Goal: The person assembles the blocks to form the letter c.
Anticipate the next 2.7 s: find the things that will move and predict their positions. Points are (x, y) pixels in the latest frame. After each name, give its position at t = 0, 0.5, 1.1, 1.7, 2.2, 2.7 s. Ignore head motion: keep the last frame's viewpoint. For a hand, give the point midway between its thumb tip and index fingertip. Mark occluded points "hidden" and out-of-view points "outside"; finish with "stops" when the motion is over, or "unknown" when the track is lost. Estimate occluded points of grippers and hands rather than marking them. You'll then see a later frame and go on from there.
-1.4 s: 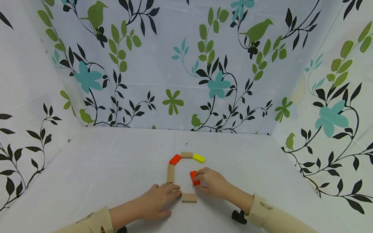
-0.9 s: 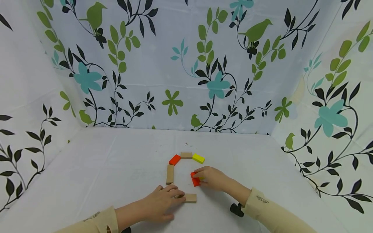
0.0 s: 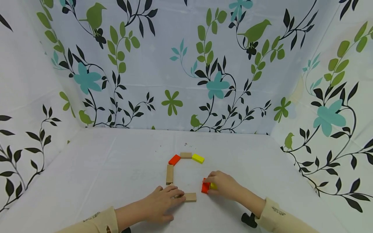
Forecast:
yellow block: (213, 186) hidden hidden (213, 185) (216, 185) (213, 179)
right hand: (203, 187) (200, 190) (198, 191) (202, 185) (212, 185) (210, 180)

